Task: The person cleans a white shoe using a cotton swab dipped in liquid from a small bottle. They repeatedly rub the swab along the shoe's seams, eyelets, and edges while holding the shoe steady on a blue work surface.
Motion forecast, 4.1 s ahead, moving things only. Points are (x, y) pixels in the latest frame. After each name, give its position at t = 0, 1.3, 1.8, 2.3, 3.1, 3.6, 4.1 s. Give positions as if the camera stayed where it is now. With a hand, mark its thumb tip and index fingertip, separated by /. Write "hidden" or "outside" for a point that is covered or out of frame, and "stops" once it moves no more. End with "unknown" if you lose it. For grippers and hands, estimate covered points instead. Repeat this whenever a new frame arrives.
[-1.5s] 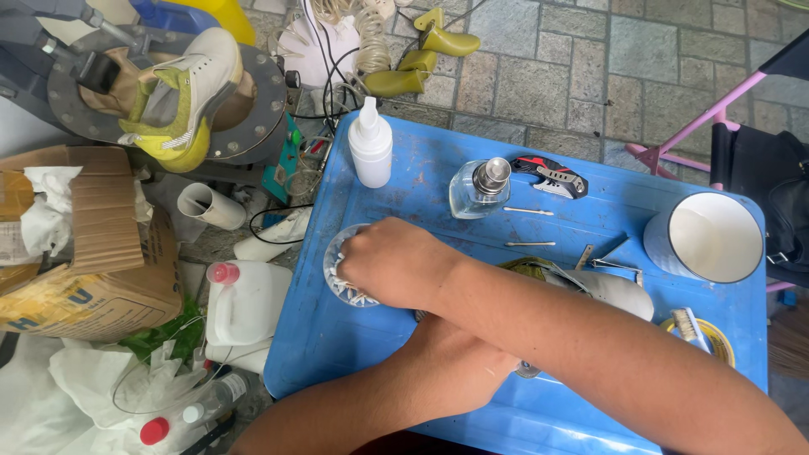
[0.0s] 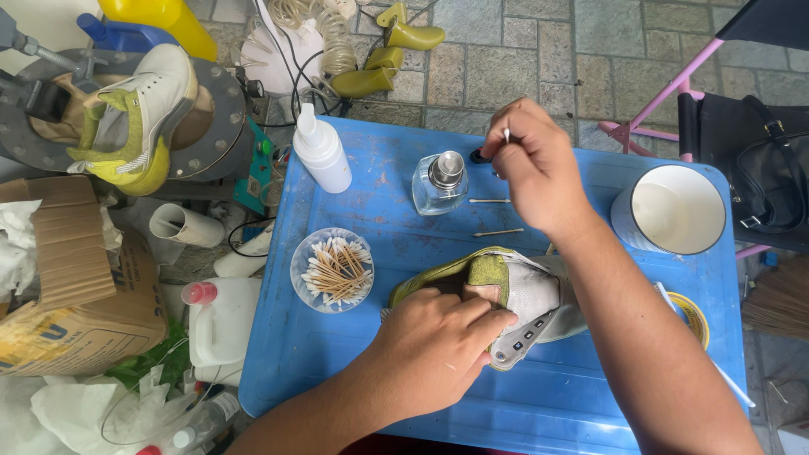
wooden cotton swab: (507, 136) (495, 155) (493, 156) (507, 158) (479, 153) (481, 166) (590, 281)
left hand: (488, 366)/(505, 320) (487, 366)/(504, 320) (488, 367)/(502, 323) (488, 365)/(503, 321) (485, 367)/(500, 319) (486, 363)/(524, 323) (524, 344)/(503, 324)
right hand: (503, 146)/(491, 145) (450, 185)/(454, 156) (451, 185)/(456, 158) (463, 178)/(469, 138) (483, 153)/(482, 144) (482, 178)/(495, 162) (607, 278)/(606, 281)

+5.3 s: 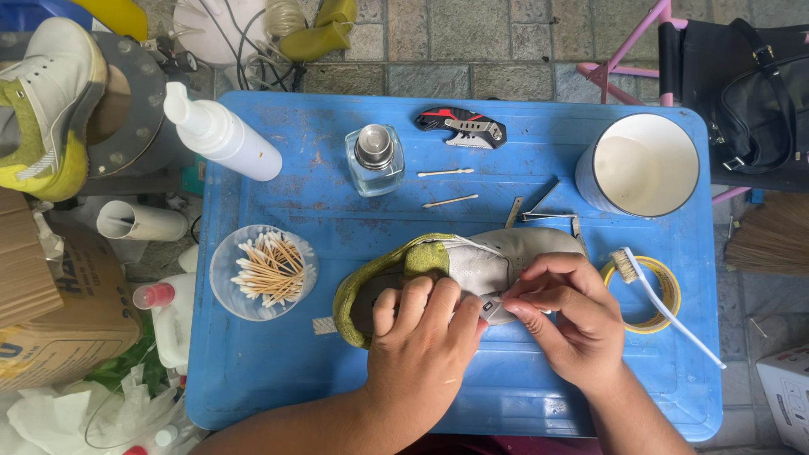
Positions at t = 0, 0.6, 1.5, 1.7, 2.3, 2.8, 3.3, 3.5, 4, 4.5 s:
white and green shoe: (458, 281) (456, 282) (456, 282) (456, 282) (456, 284) (457, 283) (455, 282) (457, 281) (459, 287) (451, 297)
wooden cotton swab: (508, 298) (506, 299) (498, 302) (496, 304) (487, 313) (506, 302) (533, 300) (528, 299) (513, 226) (393, 131)
right hand: (509, 306)/(514, 301) (507, 307)/(512, 303) (505, 307)/(511, 305) (500, 310)/(502, 304) (497, 317)/(499, 313) (511, 307)/(515, 303) (533, 301)/(542, 299) (527, 302)/(536, 298) (510, 233)/(525, 224) (372, 141)/(406, 134)

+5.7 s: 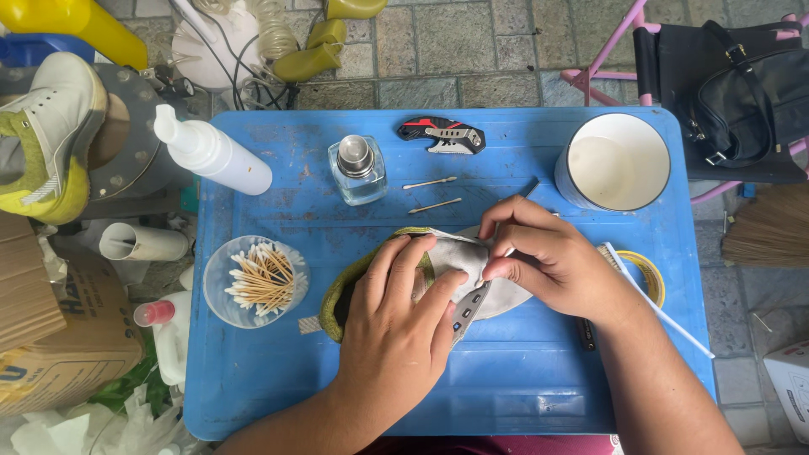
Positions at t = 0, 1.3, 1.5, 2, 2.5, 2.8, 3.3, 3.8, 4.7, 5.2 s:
wooden cotton swab: (496, 265) (484, 268) (492, 264) (486, 269) (477, 272) (480, 268) (482, 262) (480, 261) (472, 268) (497, 262)
left hand: (452, 304)/(458, 271) (451, 306)/(443, 266) (449, 305)/(443, 267) (446, 304)/(442, 266) (442, 307)/(439, 264) stops
right hand: (491, 276)/(493, 269) (470, 283)/(472, 278) (479, 276)/(483, 269) (474, 280)/(478, 273) (469, 287)/(473, 276) (477, 279)/(479, 272) (474, 270)/(479, 264) (470, 267)/(479, 260) (463, 278)/(470, 271) (489, 269)/(495, 258)

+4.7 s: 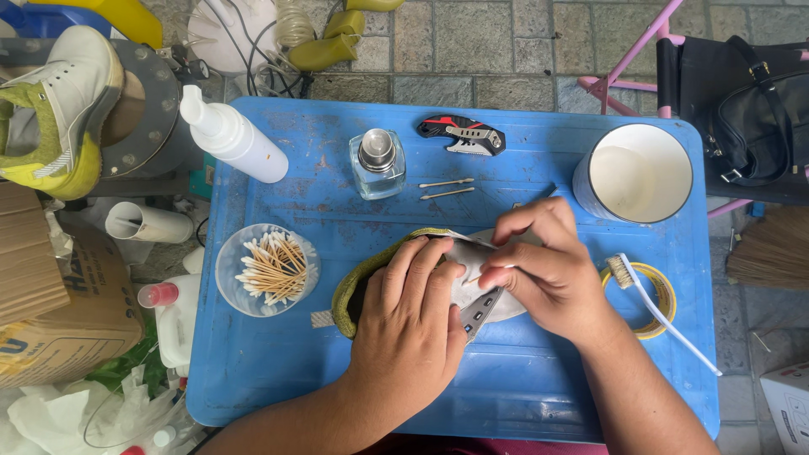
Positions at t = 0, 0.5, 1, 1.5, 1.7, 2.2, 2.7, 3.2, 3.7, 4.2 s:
white and green shoe: (455, 278) (456, 277) (453, 278) (456, 288) (457, 294) (444, 292) (444, 288) (461, 289) stops
wooden cotton swab: (488, 272) (514, 267) (494, 275) (528, 228) (496, 181) (405, 147) (483, 224) (495, 305) (485, 311) (482, 301)
left hand: (455, 312)/(455, 267) (451, 312)/(452, 267) (445, 317)/(447, 281) (454, 341)/(443, 300) (455, 347)/(445, 306) (452, 342)/(438, 310) (449, 332)/(434, 300) (443, 315)/(434, 298) (429, 307)/(427, 303) (442, 308)/(432, 293)
right hand: (479, 282)/(486, 275) (505, 274)/(512, 263) (480, 282)/(487, 273) (529, 225)/(532, 217) (493, 181)/(504, 178) (399, 154)/(415, 142) (489, 232)/(488, 225) (511, 316)/(498, 299) (510, 321)/(485, 308) (509, 312)/(488, 300)

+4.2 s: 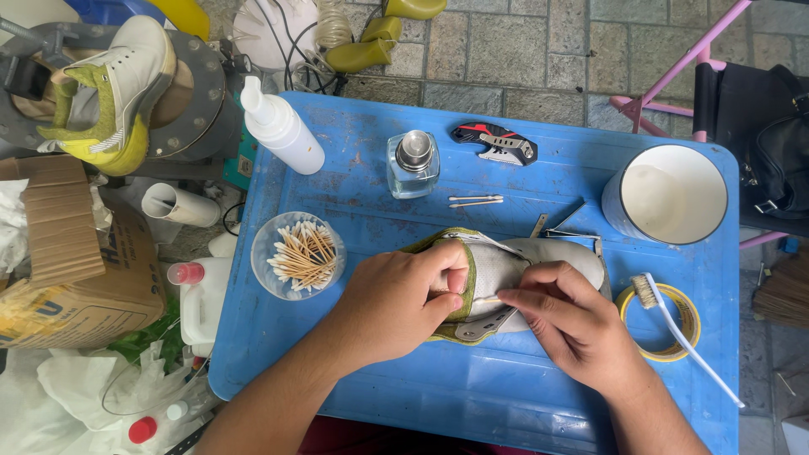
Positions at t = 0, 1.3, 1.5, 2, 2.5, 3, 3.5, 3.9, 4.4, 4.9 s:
wooden cotton swab: (498, 297) (495, 301) (482, 314) (502, 296) (508, 297) stops
left hand: (460, 300)/(452, 284) (455, 291)/(453, 291) (454, 293)/(451, 295) (476, 336)/(467, 293) (473, 355)/(480, 284) (473, 347)/(469, 305) (466, 314)/(472, 300) (472, 339)/(472, 297) (469, 332)/(471, 295) (468, 331)/(470, 296)
right hand: (523, 310)/(505, 296) (527, 311)/(505, 296) (519, 322)/(491, 311) (533, 310)/(507, 294) (541, 309)/(508, 292) (527, 317)/(506, 301) (519, 307)/(508, 296) (526, 312)/(505, 302) (534, 312)/(510, 299) (537, 308)/(511, 295)

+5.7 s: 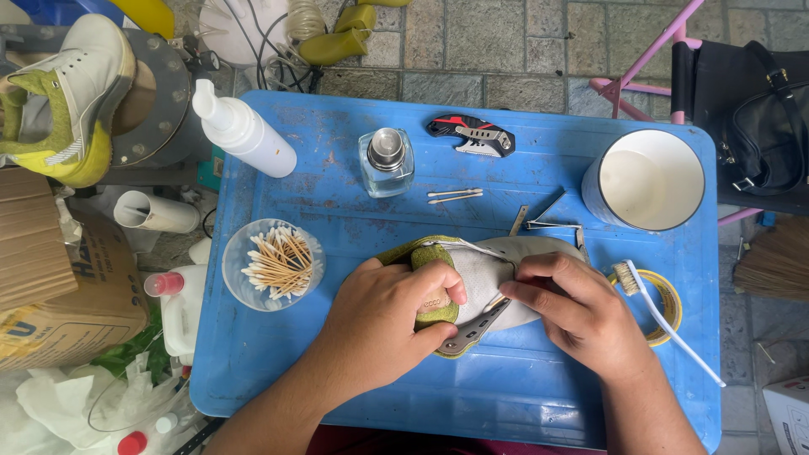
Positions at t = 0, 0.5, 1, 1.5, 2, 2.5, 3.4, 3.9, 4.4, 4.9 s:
white and green shoe: (465, 288) (467, 287) (467, 289) (465, 287) (467, 290) (511, 344) (482, 303) (487, 305) (487, 303) (492, 300)
wooden cotton swab: (504, 293) (493, 294) (515, 290) (555, 265) (578, 273) (600, 313) (531, 231) (564, 234) (575, 285) (567, 273)
left hand: (456, 334)/(454, 301) (458, 333)/(455, 300) (455, 335)/(455, 302) (495, 360)/(484, 325) (472, 367)/(482, 345) (470, 338)/(469, 336) (441, 310)/(438, 302) (453, 302)/(481, 283) (504, 297)/(462, 276) (492, 290)/(496, 264)
right hand: (533, 302)/(504, 285) (528, 300)/(500, 288) (549, 301)/(522, 285) (558, 270)/(558, 262) (582, 273)/(584, 273) (609, 318)/(612, 311) (534, 229)/(544, 230) (563, 236)/(572, 231) (588, 296)/(595, 284) (574, 275)/(575, 263)

